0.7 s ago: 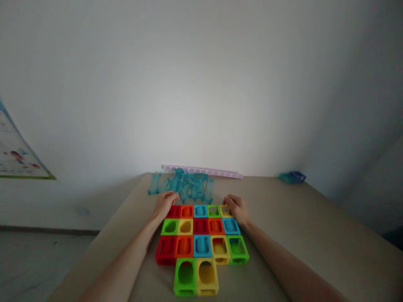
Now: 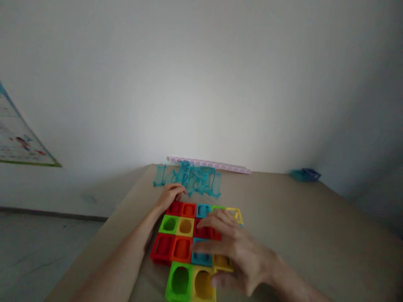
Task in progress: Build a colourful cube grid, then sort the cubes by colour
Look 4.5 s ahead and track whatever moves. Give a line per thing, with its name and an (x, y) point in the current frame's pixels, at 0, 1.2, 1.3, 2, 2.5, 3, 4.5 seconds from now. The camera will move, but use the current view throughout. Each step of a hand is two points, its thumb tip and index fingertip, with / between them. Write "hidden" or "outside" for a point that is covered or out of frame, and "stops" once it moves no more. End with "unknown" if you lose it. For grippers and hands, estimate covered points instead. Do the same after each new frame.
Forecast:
orange cube: (190, 210) (189, 209) (189, 209) (190, 209) (189, 205) (190, 197) (189, 191)
left hand: (185, 187)/(186, 194) (186, 195)/(191, 197) (187, 193)/(191, 195) (189, 203)/(193, 200) (186, 199)/(191, 199) (185, 191)/(189, 191) (191, 193)/(189, 190)
right hand: (216, 272)/(198, 241) (188, 212)/(190, 208) (188, 213)/(190, 208) (198, 201)/(192, 194) (202, 204)/(193, 197) (216, 209)/(209, 202) (218, 218)/(207, 206)

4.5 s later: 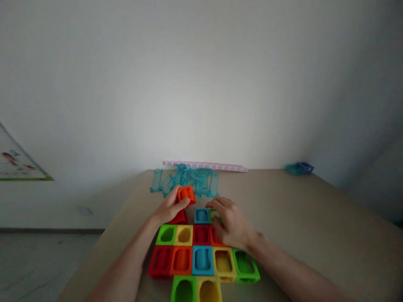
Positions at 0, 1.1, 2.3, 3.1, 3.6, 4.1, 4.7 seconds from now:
orange cube: (186, 195) (193, 201) (193, 208) (196, 212) (191, 204) (192, 210) (191, 208)
orange cube: (217, 237) (217, 237) (218, 234) (217, 231) (222, 202) (212, 208) (211, 209)
left hand: (188, 197)/(186, 194) (193, 206)/(199, 197) (196, 214)/(195, 206) (199, 217)/(196, 210) (197, 211)/(195, 195) (197, 215)/(201, 198) (198, 219)/(202, 197)
right hand: (217, 220)/(205, 209) (213, 221)/(215, 226) (214, 231)/(218, 229) (214, 233)/(219, 230) (223, 210)/(227, 210) (215, 217)/(215, 212) (217, 224)/(213, 221)

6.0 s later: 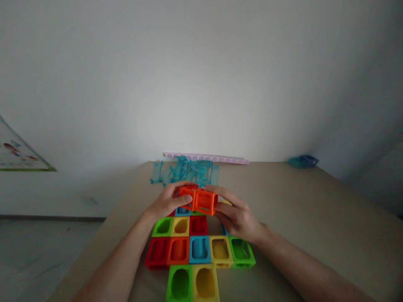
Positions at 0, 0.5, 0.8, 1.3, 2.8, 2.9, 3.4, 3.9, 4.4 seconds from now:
colourful cube grid: (200, 247) (200, 247) (200, 247) (200, 247) (199, 243) (200, 239) stops
orange cube: (187, 199) (183, 202) (182, 201) (182, 206) (186, 199) (187, 195) (188, 197) (184, 189) (187, 193)
orange cube: (206, 202) (202, 207) (201, 209) (201, 206) (204, 198) (204, 195) (205, 195) (198, 182) (202, 186)
left hand: (193, 197)/(196, 186) (192, 205)/(197, 192) (190, 205)/(194, 194) (190, 202)/(187, 199) (195, 194)/(201, 189) (196, 191)/(202, 187) (196, 192)/(201, 186) (189, 180)/(195, 179) (193, 185)/(195, 181)
right hand: (218, 209)/(206, 210) (214, 211)/(203, 213) (214, 210)/(203, 214) (213, 211)/(205, 212) (193, 274)/(199, 256) (186, 260)/(188, 242) (180, 252)/(184, 251) (181, 239)/(187, 241) (184, 235)/(186, 239)

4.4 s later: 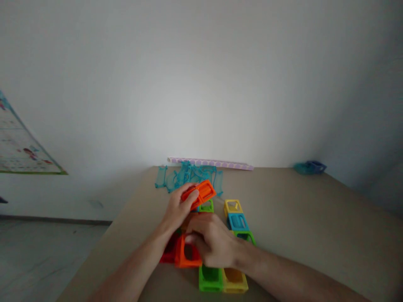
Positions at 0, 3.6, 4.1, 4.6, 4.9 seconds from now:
orange cube: (191, 198) (283, 177) (281, 176) (264, 202) (266, 210)
orange cube: (206, 191) (279, 187) (277, 187) (278, 200) (281, 210)
orange cube: (188, 252) (275, 198) (273, 197) hidden hidden
row of three orange cubes: hidden (279, 187) (277, 187) (274, 201) (277, 211)
right hand: (188, 240)/(190, 244) (269, 190)/(278, 180) (269, 190)/(278, 180) (282, 206)/(267, 195) (284, 213)/(272, 205)

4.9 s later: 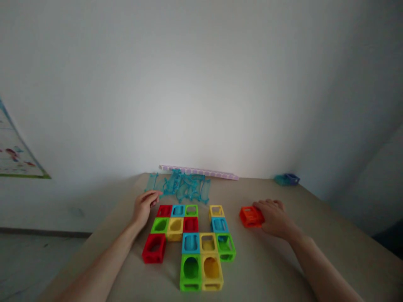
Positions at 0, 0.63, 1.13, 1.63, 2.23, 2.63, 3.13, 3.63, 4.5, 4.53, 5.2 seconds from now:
light blue cube: (178, 211) (178, 211) (178, 211) (179, 210) (178, 209) (178, 209) (178, 207) (179, 205) (180, 197) (179, 198) (181, 207)
left hand: (160, 192)/(163, 193) (168, 195)/(169, 202) (172, 208)/(177, 203) (177, 210)/(179, 208) (176, 210)/(178, 206) (173, 201)/(180, 197) (175, 195)/(180, 200) (177, 200)/(180, 205) (169, 200)/(178, 191) (171, 205)/(178, 192) (181, 216)/(183, 206)
right hand: (262, 219)/(253, 211) (270, 221)/(253, 205) (192, 209)/(189, 205) (183, 213)/(181, 205) (182, 212)/(184, 210) (182, 213)/(181, 202) (183, 214)/(184, 204) (185, 211)/(185, 202) (182, 205)/(189, 199) (181, 205)/(189, 200) (210, 219)/(217, 220)

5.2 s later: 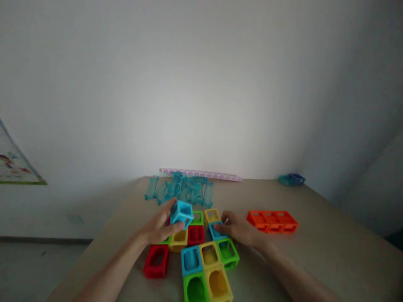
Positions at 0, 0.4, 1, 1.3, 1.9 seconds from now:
colourful cube grid: (194, 255) (188, 255) stops
light blue cube: (183, 214) (187, 223) (185, 223) (184, 224) (181, 222)
light blue cube: (218, 231) (212, 231) (217, 230) (225, 219) (199, 218)
left hand: (183, 224)/(185, 212) (189, 240)/(190, 217) (186, 240)/(189, 216) (186, 240)/(188, 216) (186, 235)/(188, 209)
right hand: (214, 226)/(221, 226) (207, 227)/(216, 226) (221, 231)/(220, 235) (228, 213)/(231, 222) (203, 232)/(200, 233)

